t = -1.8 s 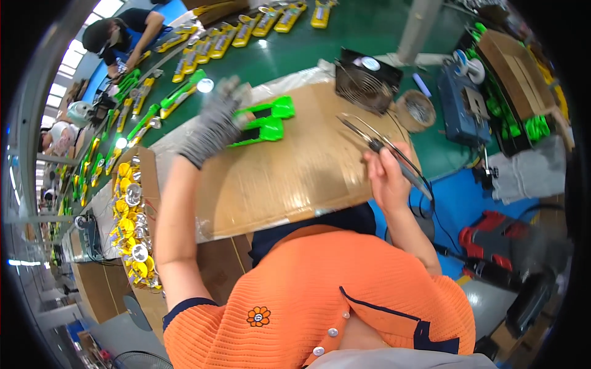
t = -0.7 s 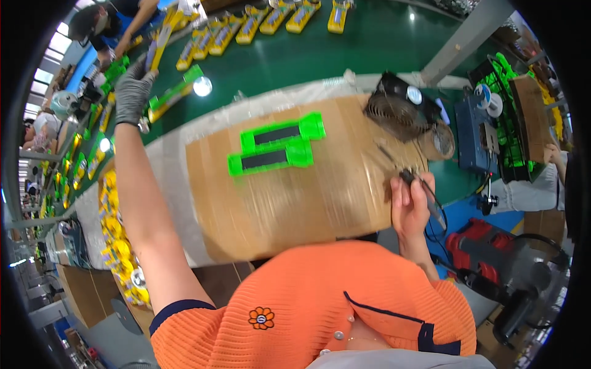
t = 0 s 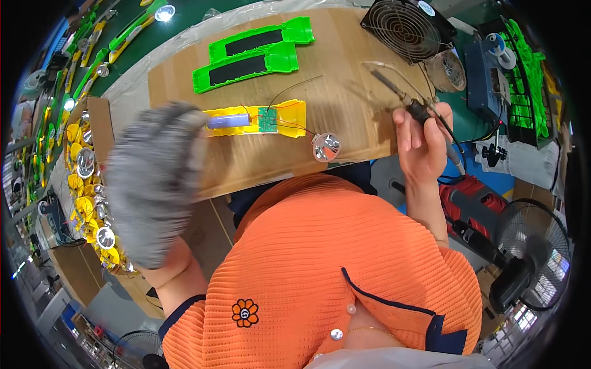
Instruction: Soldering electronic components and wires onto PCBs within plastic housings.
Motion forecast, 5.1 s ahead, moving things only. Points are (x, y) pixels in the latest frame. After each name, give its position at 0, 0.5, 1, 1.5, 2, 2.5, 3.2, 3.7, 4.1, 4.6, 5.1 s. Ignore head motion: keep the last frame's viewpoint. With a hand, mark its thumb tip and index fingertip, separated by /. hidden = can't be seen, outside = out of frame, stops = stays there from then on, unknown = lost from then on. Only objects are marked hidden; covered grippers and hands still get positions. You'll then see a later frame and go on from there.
soldering iron with gray handle: (418, 112) (352, 118) (330, 119) (327, 121) (328, 121) (386, 99) (399, 100) (369, 66) (371, 89) (354, 96) (352, 96)
green flashlight housing with black panel: (245, 68) (245, 68) (245, 68) (245, 68) (245, 68) (245, 68) (307, 66) (295, 61) (329, 84) stops
left hand: (199, 133)/(200, 110) (254, 130)/(256, 118) (256, 127)/(256, 117) (256, 127)/(256, 117) (256, 126)/(256, 118) (252, 124)/(254, 113) (312, 93)/(308, 78) (235, 75)/(238, 66) (276, 92)/(282, 87) stops
right hand: (430, 120)/(431, 115) (367, 118)/(370, 110) (342, 118)/(349, 114) (337, 123)/(343, 117) (338, 123)/(345, 117) (401, 100)/(400, 99) (414, 103)/(413, 102) (386, 72)/(389, 65) (381, 90)/(385, 87) (364, 96)/(370, 93) (362, 96)/(369, 95)

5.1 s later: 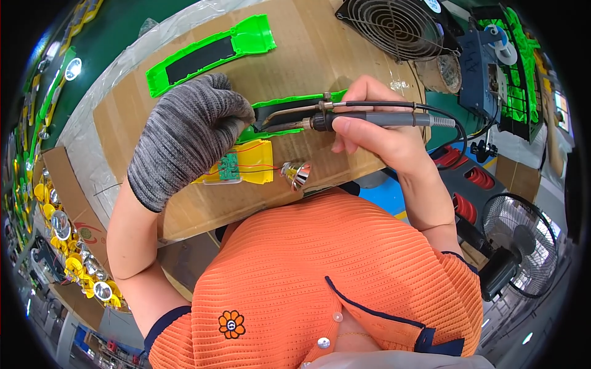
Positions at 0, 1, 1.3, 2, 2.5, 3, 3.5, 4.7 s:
soldering iron with gray handle: (326, 121) (329, 122) (327, 122) (356, 111) (372, 110) (373, 113) (381, 124) (361, 119)
left hand: (238, 122)/(245, 115) (237, 121)/(246, 114) (238, 122)/(245, 114) (239, 120)/(244, 113) (237, 122)/(244, 113) (235, 156)/(242, 138) (272, 141)/(277, 130) (271, 131)/(268, 123)
right hand: (339, 122)/(348, 116) (340, 125)/(351, 117) (338, 124)/(349, 117) (371, 113)/(373, 103) (388, 115)/(393, 105) (392, 118)/(391, 109) (399, 129)/(399, 119) (369, 125)/(371, 112)

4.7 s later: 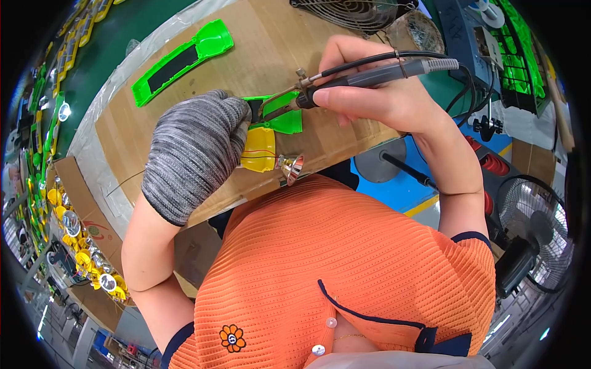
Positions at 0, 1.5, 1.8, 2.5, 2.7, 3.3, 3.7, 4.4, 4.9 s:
soldering iron with gray handle: (314, 96) (321, 86) (342, 87) (316, 77) (327, 89) (333, 97) (325, 94) (284, 78) (277, 73)
green flashlight housing with black panel: (255, 110) (255, 110) (255, 110) (233, 94) (229, 95) (227, 102) stops
left hand: (240, 123)/(238, 117) (238, 123)/(238, 116) (243, 122)/(242, 117) (224, 110)/(220, 106) (226, 116)/(220, 103) (174, 161)/(128, 139) (225, 126)/(227, 118) (222, 115)/(222, 109) (222, 115)/(223, 108)
right hand: (321, 100)/(326, 88) (336, 88)/(343, 77) (360, 87)/(358, 85) (334, 78)/(337, 71) (346, 92)/(349, 86) (355, 100)/(352, 98) (346, 97)/(346, 91) (293, 78)/(304, 68) (282, 68)/(291, 61)

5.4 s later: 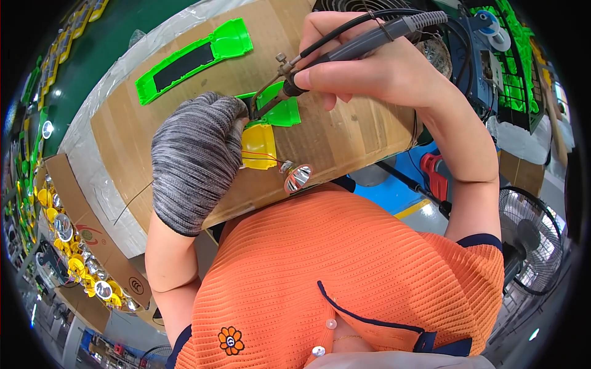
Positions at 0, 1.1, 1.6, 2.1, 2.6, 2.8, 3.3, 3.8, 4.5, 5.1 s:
soldering iron with gray handle: (298, 83) (379, 114) (375, 114) (353, 143) (321, 161) (317, 160) (306, 166) (305, 169) (380, 109) (387, 102)
green flashlight housing with black panel: (248, 105) (248, 105) (248, 105) (248, 105) (248, 105) (248, 105) (248, 105) (248, 105) (228, 115) outside
yellow flashlight housing with circuit board and reflector: (254, 148) (254, 148) (254, 148) (254, 148) (225, 155) (226, 155) (229, 152) (228, 153) (215, 159) (136, 11)
left hand: (236, 120)/(236, 113) (237, 120)/(236, 111) (237, 129)/(234, 114) (148, 189)/(141, 171) (212, 174)/(214, 163) (218, 172)/(218, 162) (218, 171)/(217, 159) (216, 171)/(217, 160) (204, 136)/(212, 95) (122, 24)/outside
right hand: (300, 80)/(309, 72) (401, 119)/(397, 117) (391, 120)/(391, 116) (369, 148)/(371, 136) (335, 166)/(341, 154) (333, 161)/(340, 153) (320, 169)/(328, 157) (319, 174)/(325, 161) (392, 114)/(394, 112) (399, 108)/(398, 107)

